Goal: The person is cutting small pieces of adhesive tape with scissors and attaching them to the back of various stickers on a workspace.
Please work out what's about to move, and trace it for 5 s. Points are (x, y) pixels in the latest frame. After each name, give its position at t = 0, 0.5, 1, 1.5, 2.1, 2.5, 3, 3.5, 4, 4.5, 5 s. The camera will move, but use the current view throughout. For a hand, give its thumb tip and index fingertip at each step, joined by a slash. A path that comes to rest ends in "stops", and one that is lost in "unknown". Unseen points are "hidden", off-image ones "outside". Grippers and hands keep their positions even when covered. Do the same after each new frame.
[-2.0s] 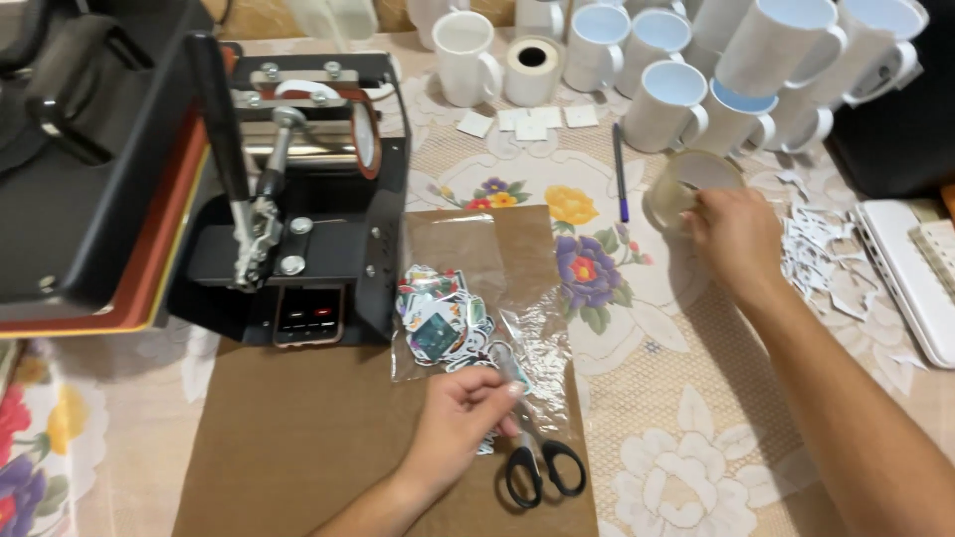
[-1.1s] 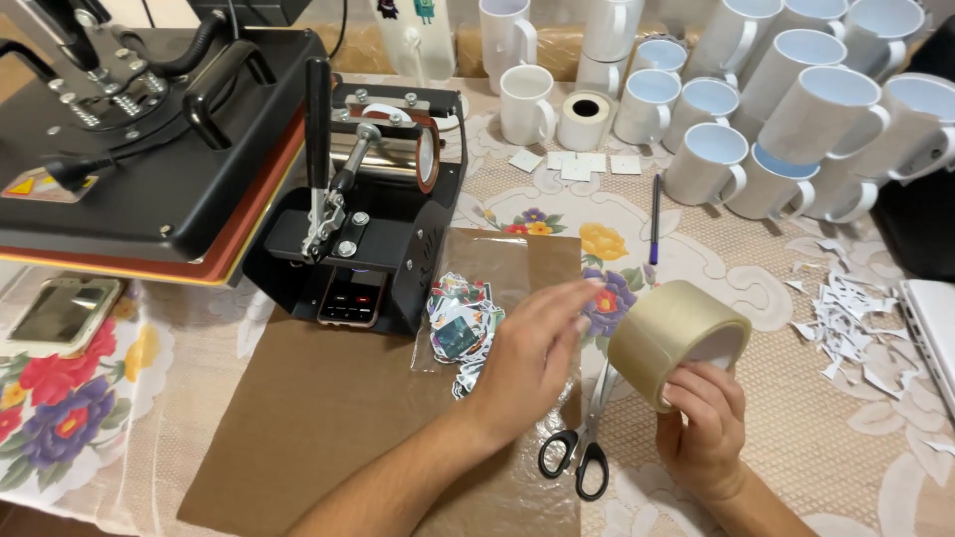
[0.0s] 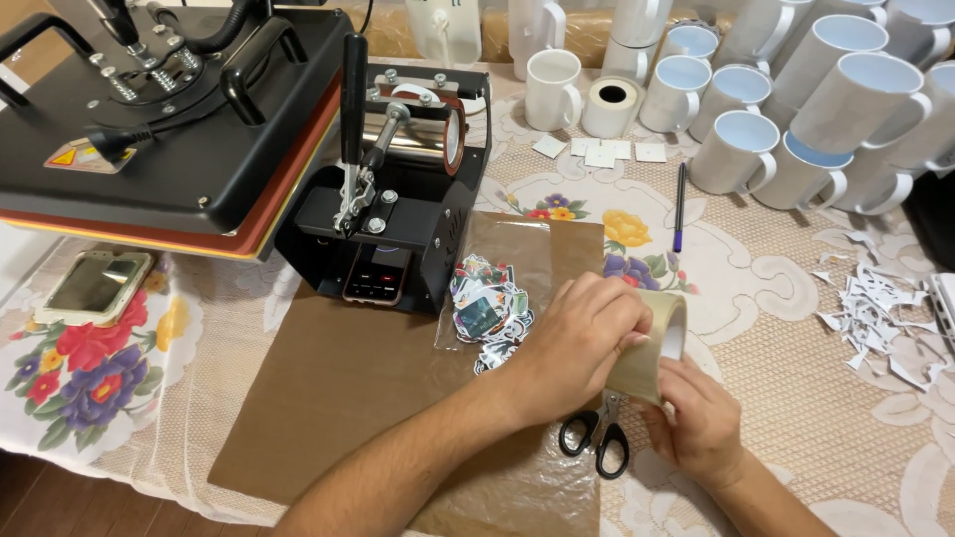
black-handled scissors: (601, 422) (601, 422) (601, 422) (601, 422) (601, 422) (631, 416) (703, 458) (804, 439) (785, 374) (794, 374) (779, 370)
roll of clear packing tape: (648, 346) (648, 346) (616, 343) (626, 339) (630, 315) (604, 335) (610, 337) (625, 359) (630, 368) (630, 371) (642, 362)
left hand: (636, 333)/(635, 337) (650, 327)/(652, 324) (630, 296)/(629, 302) (649, 287)/(631, 306) (661, 288)/(654, 297) (628, 278)/(617, 292) (650, 271)/(639, 284) (681, 294)/(664, 307) (701, 306)/(682, 318) (702, 306)/(684, 317) (555, 335)/(556, 334)
right hand: (645, 400)/(650, 378) (639, 397)/(649, 375) (603, 390)/(618, 367) (600, 360)/(615, 363) (594, 393)/(648, 354) (628, 462)/(637, 409) (729, 521)/(725, 491) (790, 530)/(806, 456) (768, 429)/(782, 390) (772, 419)/(783, 389) (776, 415)/(782, 386)

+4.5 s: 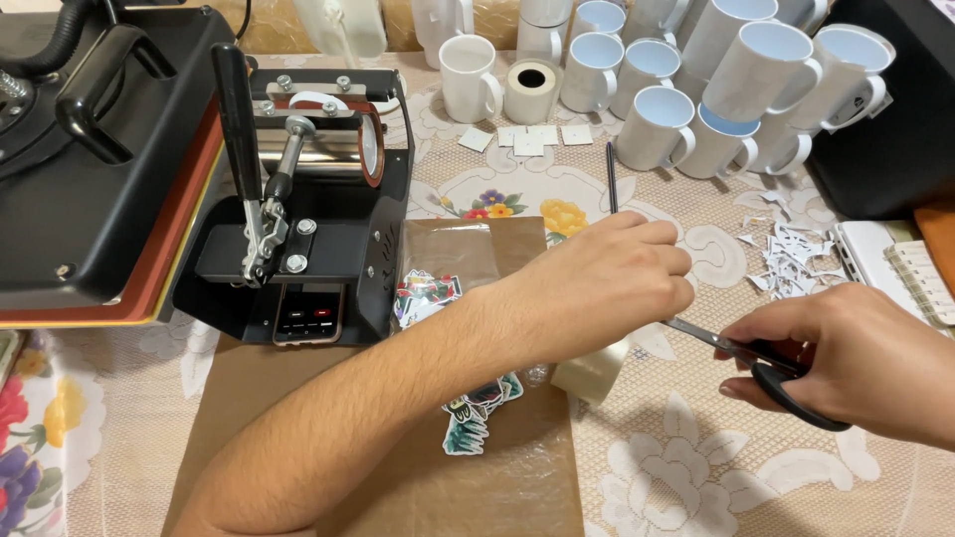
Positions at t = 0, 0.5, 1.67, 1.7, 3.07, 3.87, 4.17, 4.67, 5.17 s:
black-handled scissors: (749, 357) (732, 348) (736, 334) (736, 333) (766, 393) (728, 374) (728, 371) (717, 364) (707, 359)
roll of clear packing tape: (592, 370) (598, 348) (617, 346) (617, 346) (592, 364) stops
small piece of clear tape: hidden hidden hidden hidden hidden hidden hidden (706, 256) (690, 239)
left hand: (654, 298)/(639, 313) (515, 355)/(515, 354) (236, 472)/(188, 481) (233, 476)/(192, 482) (652, 326)/(639, 320) (654, 319)/(643, 314) (655, 313)/(642, 310) (630, 340)/(705, 254) (624, 324)/(692, 238)

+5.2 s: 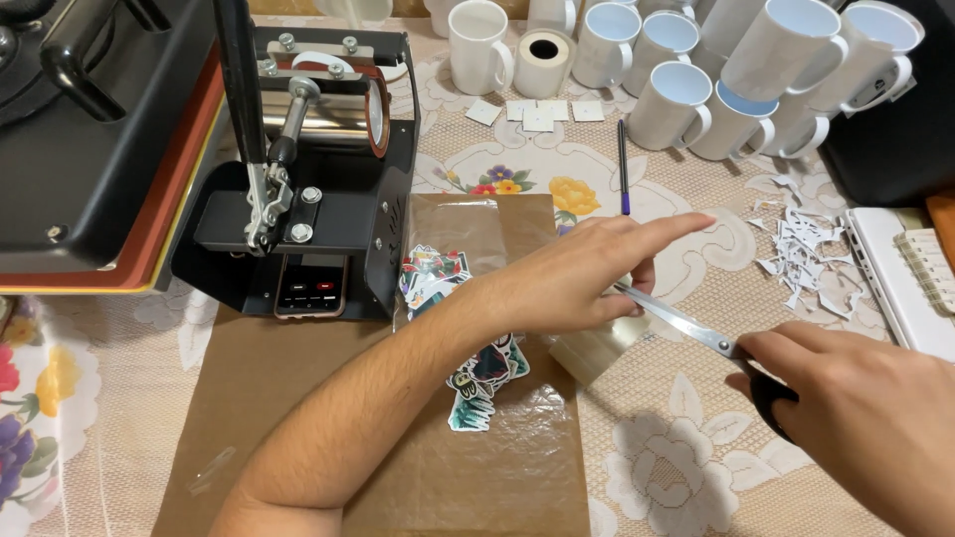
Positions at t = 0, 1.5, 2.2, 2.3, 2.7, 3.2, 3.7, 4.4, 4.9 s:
black-handled scissors: (719, 345) (714, 361) (706, 362) (708, 361) (708, 362) (711, 364) (703, 363) (698, 361) (691, 356)
small piece of clear tape: (707, 222) (683, 200) hidden hidden hidden hidden (386, 192) stops
small piece of clear tape: hidden (628, 285) (393, 211) (394, 208) (392, 198) (401, 176) (376, 220) (372, 219) (368, 217)
left hand: (633, 308)/(710, 221) (636, 291)/(686, 198) (403, 216)/(379, 135) (402, 213)/(375, 135) (400, 201)/(367, 122) (409, 186)/(374, 126) (391, 226)/(368, 212) (421, 231)/(382, 182) (620, 332)/(623, 314)
right hand: (739, 374)/(758, 365) (695, 412)/(718, 387) (693, 405)/(718, 381) (694, 406)/(720, 380) (696, 405)/(720, 380) (697, 406)/(720, 381) (692, 405)/(716, 380) (694, 405)/(711, 377) (702, 392)/(725, 384)

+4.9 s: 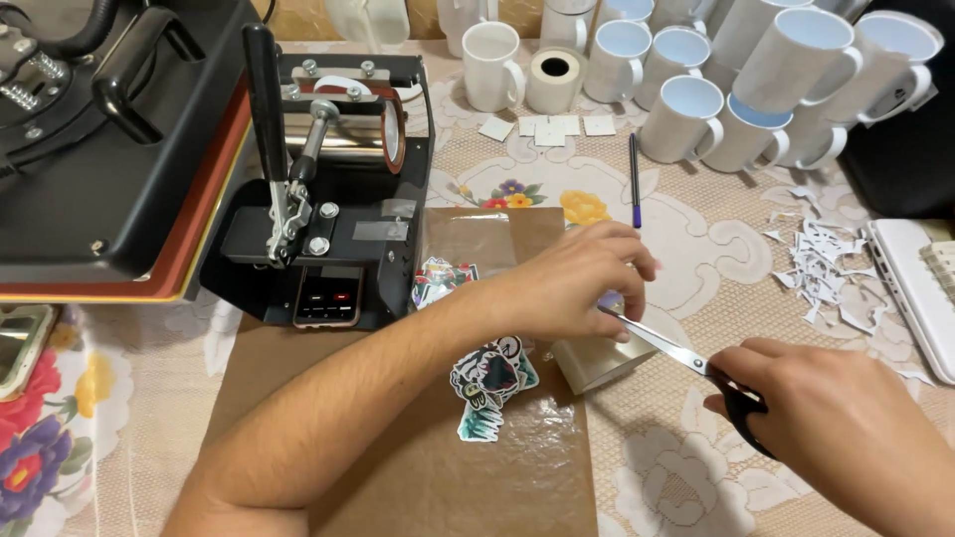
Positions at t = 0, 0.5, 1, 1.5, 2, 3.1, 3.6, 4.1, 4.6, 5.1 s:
black-handled scissors: (701, 367) (797, 352) (657, 339) (666, 334) (781, 385) (761, 335) (756, 327) (767, 331) (769, 335) (758, 327)
roll of clear packing tape: (603, 358) (609, 349) (608, 348) (612, 341) (619, 340) (617, 337) (620, 338) (621, 338) (622, 337) (629, 331)
left hand: (627, 342)/(630, 324) (631, 321)/(625, 313) (636, 295)/(633, 292) (650, 297)/(642, 293) (675, 296)/(668, 288) (675, 283)/(670, 279) (681, 286)/(677, 284) (682, 284)/(677, 283) (684, 286)/(679, 281) (488, 315)/(469, 319)
right hand: (712, 404)/(736, 396) (768, 368)/(784, 352) (602, 353)/(644, 359) (615, 347)/(643, 353) (759, 454)/(768, 402) (755, 398)/(759, 356) (750, 391)/(753, 350) (759, 395)/(759, 350) (767, 397)/(763, 349) (763, 389)/(760, 346)

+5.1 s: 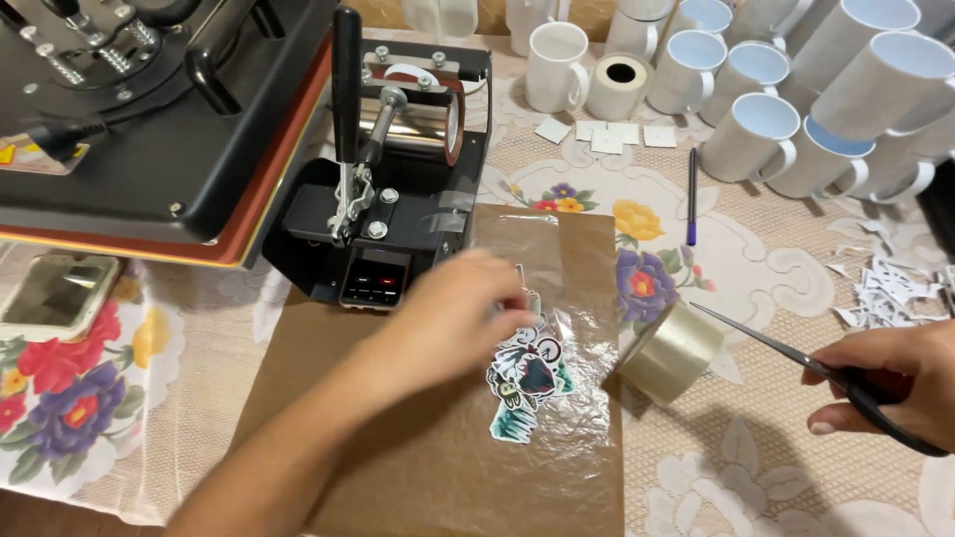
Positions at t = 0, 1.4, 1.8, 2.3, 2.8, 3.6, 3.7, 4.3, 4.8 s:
black-handled scissors: (813, 365) (802, 369) (795, 372) (799, 364) (826, 409) (801, 389) stops
small piece of clear tape: (530, 313) (439, 255) stops
small piece of clear tape: hidden hidden hidden hidden hidden hidden hidden (509, 336) (423, 292)
left hand: (538, 321)/(519, 322) (446, 267)/(407, 207) (645, 361)/(653, 288) (712, 345)/(713, 333) (728, 334)/(722, 329) (726, 328)/(723, 325) (726, 327)/(722, 325) (530, 345)/(520, 339) (436, 288)/(420, 298)
right hand: (813, 430)/(813, 386) (800, 427)/(800, 385) (792, 418)/(800, 375) (869, 387)/(846, 376) (802, 469)/(834, 435) (776, 446)/(802, 411) (778, 448)/(804, 414) (786, 445)/(806, 411) (789, 442)/(806, 413)

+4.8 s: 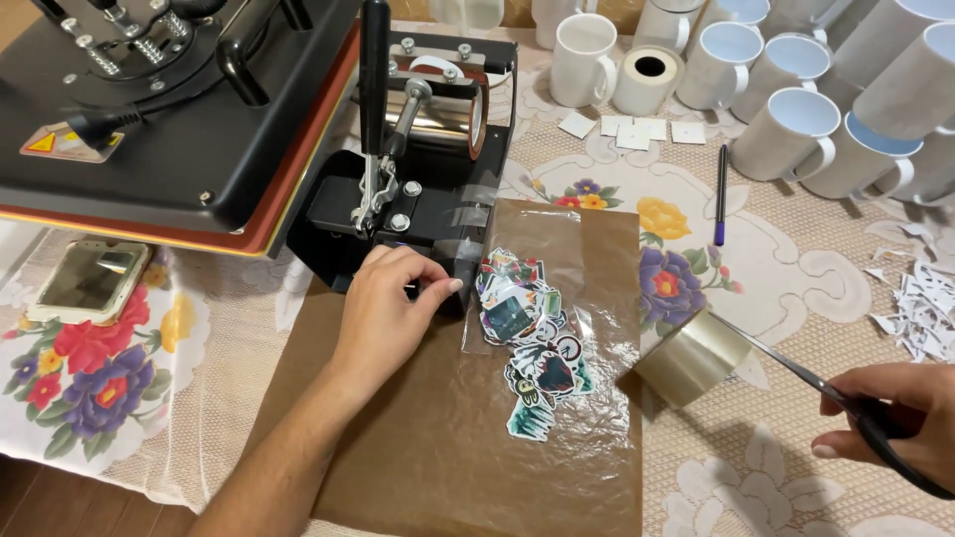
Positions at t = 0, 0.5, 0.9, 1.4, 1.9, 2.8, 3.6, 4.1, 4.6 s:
black-handled scissors: (833, 394) (832, 395) (817, 397) (823, 381) (765, 387) (824, 403) (859, 378) (854, 376) (849, 371)
left hand: (457, 281)/(442, 291) (479, 303)/(430, 274) (706, 361)/(729, 305) (731, 349)/(724, 339) (742, 333)/(733, 332) (753, 340)/(744, 337) (767, 319)/(759, 317) stops
right hand: (816, 450)/(835, 421) (816, 446)/(834, 416) (822, 430)/(836, 409) (894, 406)/(886, 404) (687, 398)/(746, 402) (757, 431)/(769, 395) (846, 454)/(850, 394) (838, 450)/(844, 387) (829, 443)/(834, 382)

